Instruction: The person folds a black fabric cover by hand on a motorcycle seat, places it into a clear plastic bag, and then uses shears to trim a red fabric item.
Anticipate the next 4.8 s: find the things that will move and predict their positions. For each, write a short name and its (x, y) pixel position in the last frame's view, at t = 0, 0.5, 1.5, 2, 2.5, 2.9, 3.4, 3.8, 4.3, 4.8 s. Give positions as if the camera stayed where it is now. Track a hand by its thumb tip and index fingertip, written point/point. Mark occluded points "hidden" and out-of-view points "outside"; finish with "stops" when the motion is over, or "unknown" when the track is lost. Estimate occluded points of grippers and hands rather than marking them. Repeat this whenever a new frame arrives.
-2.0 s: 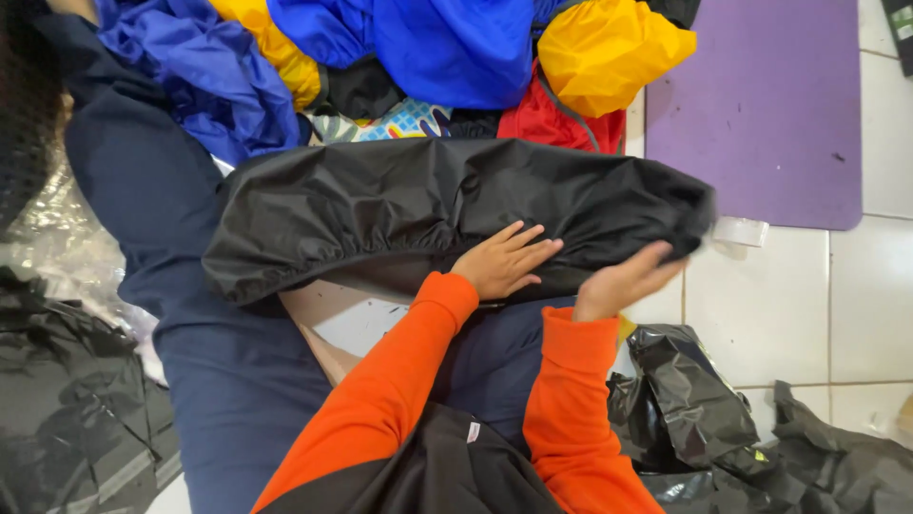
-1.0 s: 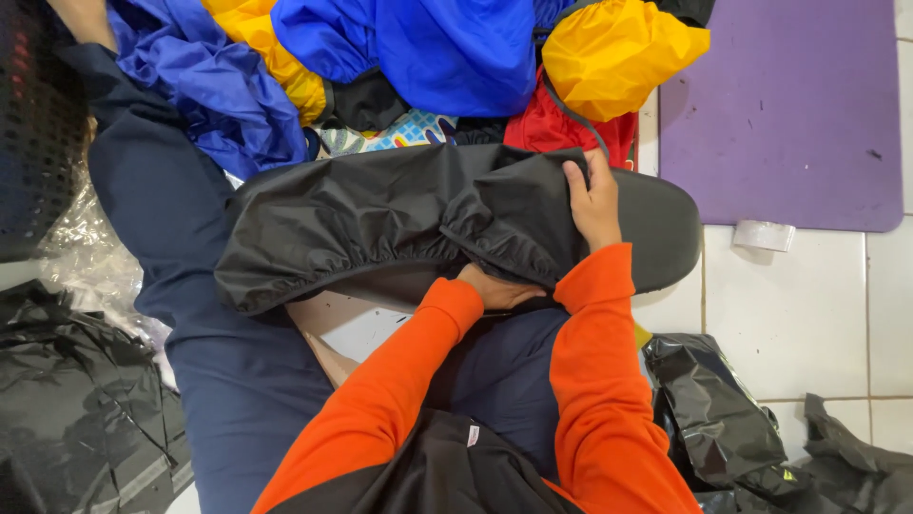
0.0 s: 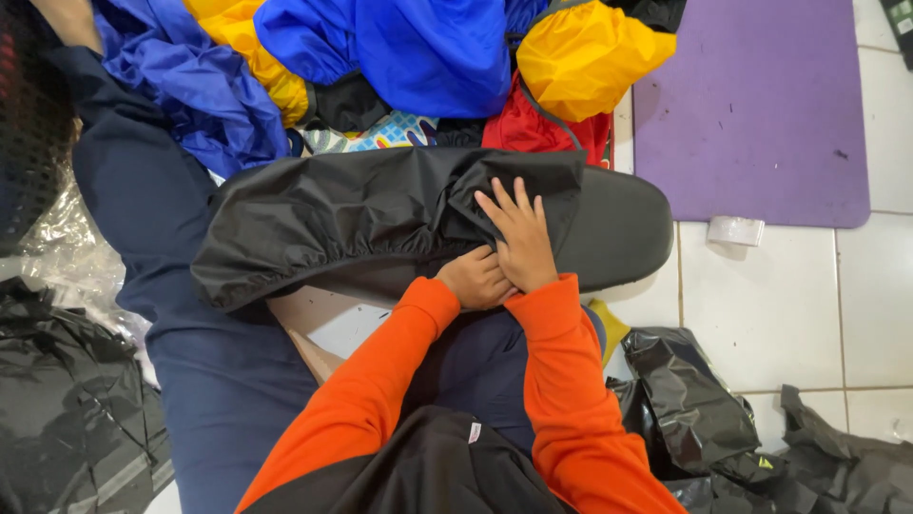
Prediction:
black fabric cover: (399, 214) (391, 211) (383, 212) (385, 197) (422, 197) (442, 197) (449, 208) (439, 207) (439, 214) (432, 204)
left hand: (518, 288)/(511, 272) (507, 256)/(518, 210) (398, 270)/(390, 245) (191, 270)/(160, 239) (409, 206)/(426, 185) (450, 250)/(462, 201) (485, 290)/(481, 217) (497, 290)/(485, 248) (463, 296)/(456, 260) (455, 326)/(450, 261)
right hand: (503, 225)/(479, 192) (502, 256)/(484, 229) (548, 208)/(589, 188) (327, 260)/(324, 209) (454, 219)/(446, 205) (481, 248)/(471, 227) (530, 247)/(569, 226) (467, 231)/(508, 189) (441, 256)/(435, 236) (434, 254)/(435, 225)

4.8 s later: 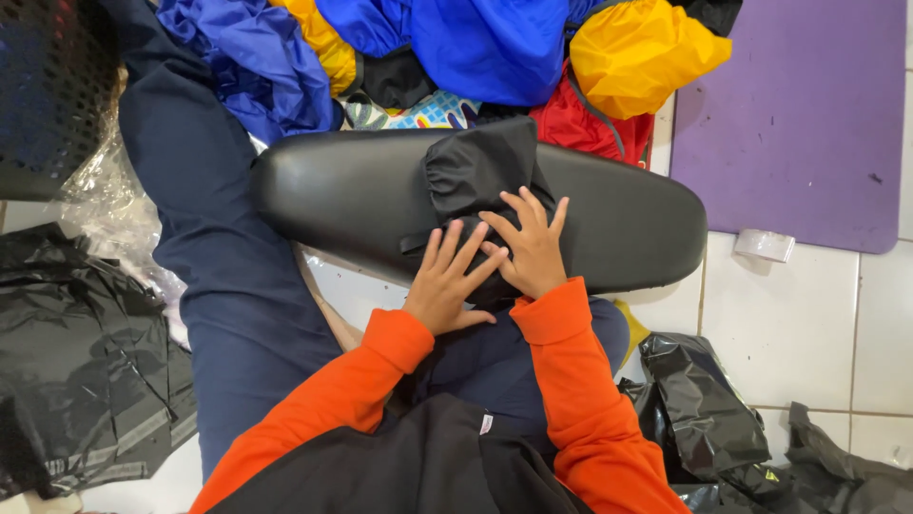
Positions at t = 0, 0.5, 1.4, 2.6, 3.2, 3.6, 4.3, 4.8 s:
black fabric cover: (488, 193) (493, 213) (481, 218) (477, 218) (471, 215) (495, 211) (508, 187) (453, 228)
left hand: (492, 318)/(499, 252) (471, 271)/(467, 252) (456, 223)/(427, 170) (440, 250)/(413, 237) (409, 224)/(380, 194) (483, 218)/(473, 172) (443, 214)/(432, 161) (432, 172)/(422, 132)
right hand: (483, 243)/(485, 214) (596, 238)/(549, 216) (541, 206)/(535, 227) (505, 193)/(526, 159) (494, 192)/(512, 157) (536, 184)/(555, 159) (506, 210)/(535, 204) (465, 248)/(468, 229)

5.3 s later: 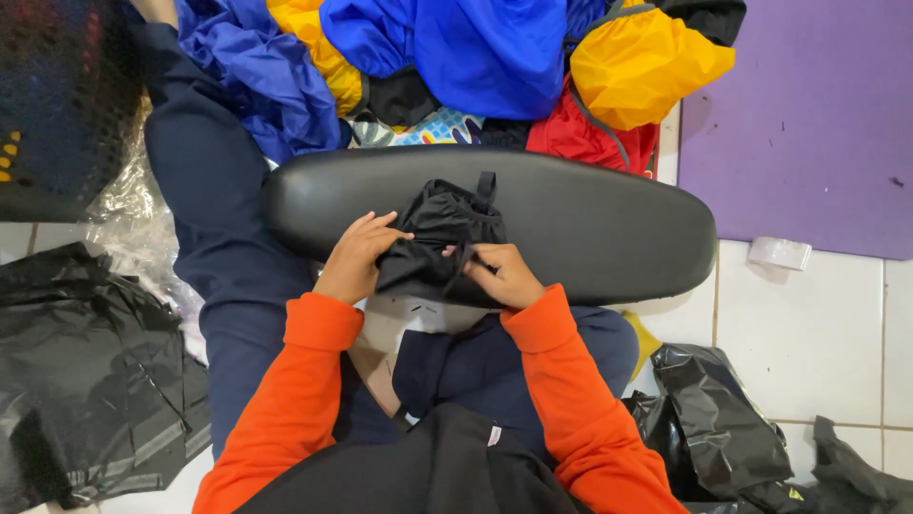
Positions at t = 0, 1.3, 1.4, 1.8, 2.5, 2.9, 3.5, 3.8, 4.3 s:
black fabric cover: (442, 236) (467, 233) (459, 231) (456, 235) (452, 209) (443, 212) (436, 217) (437, 217) (438, 233)
clear plastic bag: hidden hidden hidden hidden (124, 161) (137, 165) (121, 186) (48, 169) (326, 191)
left hand: (398, 250)/(405, 247) (461, 235)/(448, 192) (460, 235)/(448, 192) (459, 235)/(439, 196) (150, 183)/(132, 179) (136, 203)/(118, 187) (105, 218)/(82, 214) (11, 243)/outside (429, 195)/(447, 171)
right hand: (469, 264)/(460, 265) (481, 204)/(497, 164) (455, 226)/(471, 170) (468, 213)/(479, 191) (486, 203)/(473, 184) (477, 206)/(464, 188) (472, 212)/(461, 195) (473, 216)/(465, 194) (430, 230)/(466, 187)

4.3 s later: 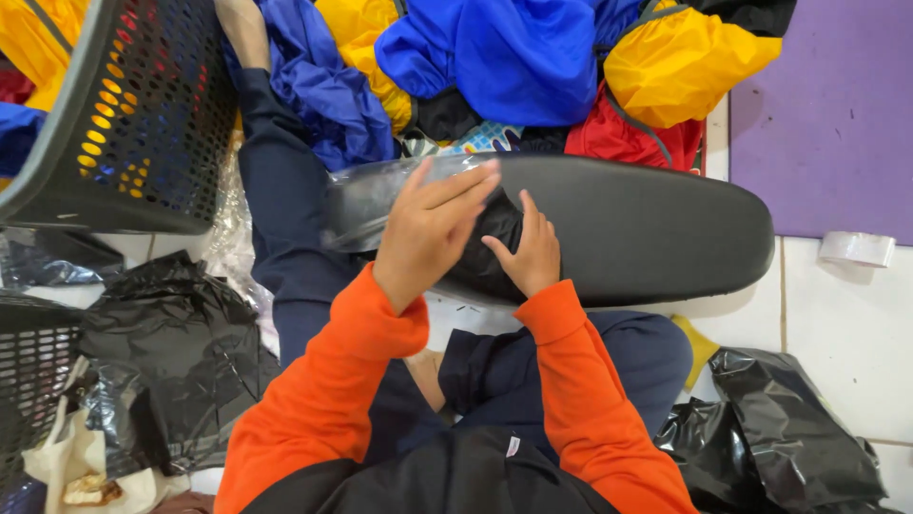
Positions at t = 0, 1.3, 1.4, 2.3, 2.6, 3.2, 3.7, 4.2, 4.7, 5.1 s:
black fabric cover: (492, 243) (624, 211) (622, 209) (612, 209) (594, 217) (547, 258) (544, 245) (565, 219) (583, 204) (586, 196)
clear plastic bag: (388, 200) (483, 190) (481, 188) (437, 187) (432, 189) (426, 187) (442, 191) (495, 152) (529, 154) (476, 164)
left hand: (477, 203)/(493, 181) (425, 230)/(428, 217) (427, 233)/(431, 226) (441, 230)/(448, 238) (453, 237)/(470, 217) (479, 234)/(489, 191) (509, 243)/(524, 191) (479, 230)/(517, 179) (505, 238)/(542, 185) (520, 224)/(555, 172)
right hand: (484, 240)/(520, 199) (635, 190)/(676, 185) (631, 189)/(671, 182) (622, 190)/(656, 180) (601, 197)/(639, 186) (551, 238)/(558, 206) (535, 240)/(558, 208) (570, 204)/(598, 197) (607, 198)/(618, 220) (550, 221)/(595, 194)

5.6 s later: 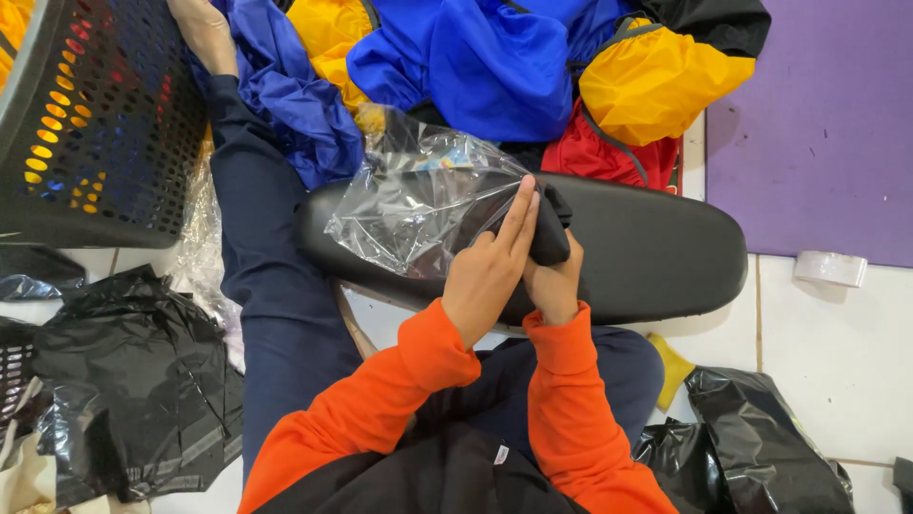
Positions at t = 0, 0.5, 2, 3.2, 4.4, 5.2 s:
black fabric cover: (535, 221) (528, 219) (514, 214) (531, 204) (483, 202) (525, 193)
clear plastic bag: (425, 193) (430, 203) (425, 158) (480, 155) (471, 154) (515, 162)
left hand: (493, 236)/(537, 192) (487, 240)/(541, 195) (475, 250)/(441, 202) (485, 259)/(485, 256) (522, 236)/(545, 234) (487, 264)/(490, 264)
right hand: (511, 242)/(536, 209) (529, 236)/(546, 207) (516, 231)/(524, 206) (528, 232)/(525, 209) (499, 235)/(507, 217) (536, 226)/(530, 203)

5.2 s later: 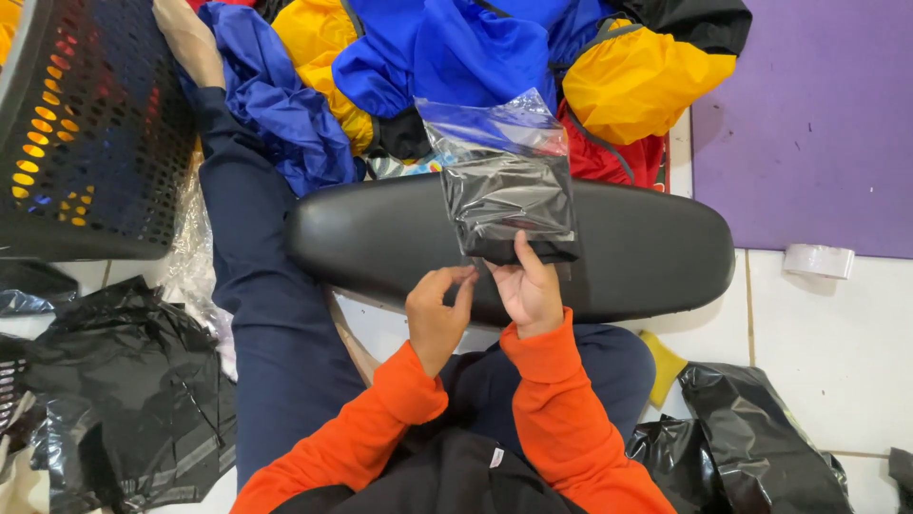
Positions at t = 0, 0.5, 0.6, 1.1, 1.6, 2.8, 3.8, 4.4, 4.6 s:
black fabric cover: (511, 208) (504, 206) (499, 208) (496, 205) (489, 214) (432, 245) (452, 263) stops
clear plastic bag: (499, 178) (505, 206) (497, 208) (496, 219) (493, 236) (450, 254) (473, 280) (469, 281) (479, 288)
left hand: (474, 277)/(477, 277) (534, 321)/(519, 298) (541, 294)/(548, 269) (532, 332)/(548, 328) (503, 363)/(506, 356) (456, 263)/(452, 215) (491, 302)/(488, 239) (478, 339)/(484, 336) (459, 329)/(467, 328)
right hand: (522, 240)/(515, 218) (500, 277)/(502, 263) (500, 280)/(500, 267) (496, 275)/(506, 246) (510, 252)/(496, 257) (439, 259)/(440, 251) (555, 363)/(577, 308) (553, 288)/(563, 299) (588, 279)/(581, 295)

